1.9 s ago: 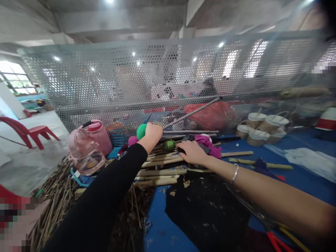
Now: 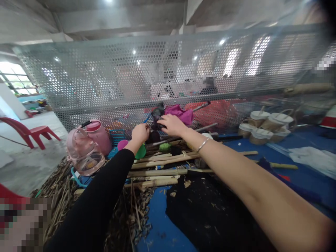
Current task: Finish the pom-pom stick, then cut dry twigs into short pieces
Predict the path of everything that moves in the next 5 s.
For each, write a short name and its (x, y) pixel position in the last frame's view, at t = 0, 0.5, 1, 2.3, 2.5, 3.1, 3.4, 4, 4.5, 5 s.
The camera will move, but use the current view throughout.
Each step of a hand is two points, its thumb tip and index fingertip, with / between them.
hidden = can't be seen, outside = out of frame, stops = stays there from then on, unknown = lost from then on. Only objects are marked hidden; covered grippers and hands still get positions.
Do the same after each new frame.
magenta pom-pom stick: (160, 127) (152, 133) stops
bundle of dark and magenta fabric: (171, 115) (169, 122) stops
black cloth mat: (207, 210) (207, 210) (207, 210) (207, 210) (207, 210) (207, 210) (204, 210) outside outside outside
bunch of bamboo sticks: (160, 168) (160, 168) (160, 168) (149, 169) (147, 168) (158, 162) (161, 168) (155, 192) stops
small gray yarn ball: (200, 163) (200, 163) (199, 160) (179, 140) (178, 144) stops
left hand: (148, 128)/(148, 127) (165, 133)/(163, 118) (165, 132)/(162, 118) (174, 195)/(177, 159) (168, 186)/(175, 161) (169, 173)/(168, 156) (167, 178)/(166, 170) outside outside outside
right hand: (162, 128)/(158, 122) (190, 136)/(194, 135) (194, 161)/(202, 150) (178, 142)/(179, 137) (182, 146)/(181, 138) (196, 162)/(193, 160) (204, 249)/(203, 230) outside outside (210, 188)/(212, 180)

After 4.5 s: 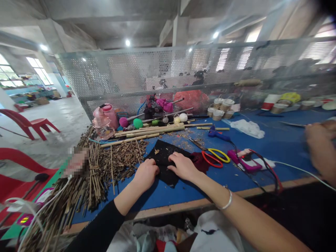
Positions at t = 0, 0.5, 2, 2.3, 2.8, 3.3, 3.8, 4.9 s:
black cloth mat: (168, 161) (171, 160) (166, 165) (166, 164) (168, 165) (165, 167) (164, 170) (164, 172)
scissors with red and yellow handles: (208, 153) (208, 153) (209, 149) (202, 158) (217, 163) (221, 165) stops
left hand: (156, 171)/(157, 175) (156, 172)/(157, 176) (154, 180)/(155, 180) (156, 182)/(156, 179) (157, 167)/(156, 167) (137, 151)/(139, 152) (147, 144)/(151, 142) (168, 141)/(168, 141)
right hand: (168, 167)/(170, 164) (180, 138)/(181, 135) (209, 157)/(212, 147) (206, 163)/(206, 150) (213, 160)/(213, 157) (171, 141)/(175, 138) (178, 143)/(176, 143) (184, 156)/(180, 157)

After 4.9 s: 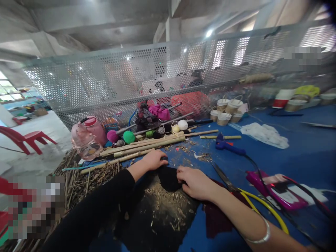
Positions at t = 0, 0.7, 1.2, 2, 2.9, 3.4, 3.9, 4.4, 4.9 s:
black cloth mat: (160, 209) (159, 214) (163, 207) (166, 199) (155, 178) (159, 180) (167, 187) (163, 184) (158, 186)
scissors with red and yellow handles: (239, 192) (239, 192) (239, 192) (239, 192) (233, 193) (250, 197) (232, 195) (218, 193) (189, 176)
left hand: (165, 160)/(166, 158) (129, 187)/(132, 185) (127, 184)/(132, 176) (138, 191)/(136, 188) (187, 183)/(192, 175) (207, 182)/(209, 170) (148, 187)/(148, 176) (137, 204)/(135, 197) (130, 202)/(129, 197)
right hand: (186, 184)/(181, 185) (183, 182)/(180, 183) (170, 157)/(171, 158) (181, 154)/(184, 158) (233, 199)/(235, 185) (244, 210)/(254, 187) unknown

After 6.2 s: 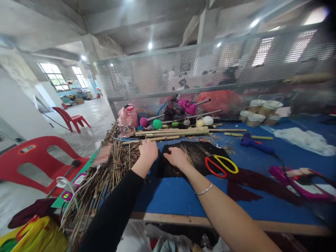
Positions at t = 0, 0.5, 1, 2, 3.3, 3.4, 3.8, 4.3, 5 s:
left hand: (154, 148)/(154, 146) (146, 148)/(146, 143) (148, 150)/(151, 143) (148, 143)/(143, 142) (133, 150)/(132, 151) (131, 149)/(130, 148) (160, 161)/(157, 149) (150, 150)/(151, 149) (159, 133)/(159, 131)
right hand: (166, 154)/(168, 156) (158, 159)/(159, 159) (151, 162)/(155, 156) (167, 155)/(166, 156) (165, 155)/(164, 156) (166, 154)/(165, 155) (166, 154)/(166, 154) (164, 155)/(164, 156) (147, 176)/(150, 178)

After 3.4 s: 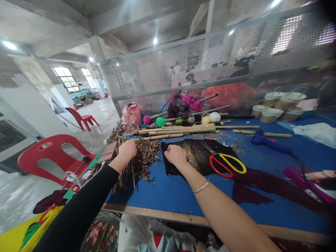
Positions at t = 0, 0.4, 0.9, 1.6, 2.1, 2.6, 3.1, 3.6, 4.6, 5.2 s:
tied bundle of dry twigs: (122, 160) (122, 160) (122, 160) (122, 160) (122, 160) (122, 160) (122, 160) (122, 160) (129, 158) (129, 158)
handful of short twig pieces: hidden hidden hidden hidden hidden hidden hidden hidden (127, 164) (132, 157)
left hand: (134, 147)/(133, 146) (162, 159)/(159, 146) (153, 148)/(154, 147) (160, 131)/(161, 128) (196, 155)/(197, 154) (155, 153)/(157, 148) (125, 178)/(126, 172) (136, 161)/(134, 152) (125, 173)/(131, 157) (126, 171)/(134, 163)
right hand: (168, 152)/(168, 153) (169, 152)/(169, 152) (166, 153)/(166, 154) (148, 173)/(151, 175) (145, 183)/(148, 180) (147, 153)/(149, 150) (146, 153)/(147, 156) (137, 149)/(137, 146) (135, 182)/(133, 155) (145, 162)/(134, 155)

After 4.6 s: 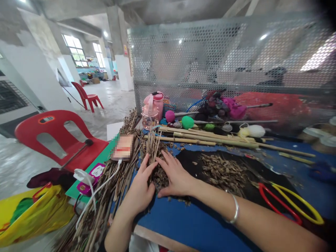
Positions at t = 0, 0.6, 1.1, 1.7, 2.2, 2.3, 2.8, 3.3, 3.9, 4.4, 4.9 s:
tied bundle of dry twigs: (150, 161) (149, 160) (149, 160) (149, 159) (149, 158) (149, 159) (149, 161) (152, 165) (153, 163) (167, 167) (160, 168)
handful of short twig pieces: (163, 178) (167, 168) (204, 164) (228, 171) (249, 178) (249, 178) (249, 178) (249, 178) (249, 178) (249, 178) hidden
left hand: (148, 183)/(158, 163) (149, 180)/(160, 171) (149, 180)/(159, 171) (151, 179)/(158, 170) (151, 179)/(158, 171) (151, 179)/(158, 171) (153, 175)/(151, 160) (156, 172)/(154, 164) (163, 164)/(163, 162) (183, 172)/(176, 167) (175, 172)/(168, 170)
right hand: (160, 198)/(156, 158) (171, 171)/(157, 159) (213, 167)/(193, 156) (238, 181)/(217, 165) (219, 148)/(221, 151) (212, 148)/(219, 155) (213, 139)/(205, 139) (182, 165)/(173, 168) (184, 162)/(178, 165) (185, 157)/(179, 157) (173, 127)/(173, 129)

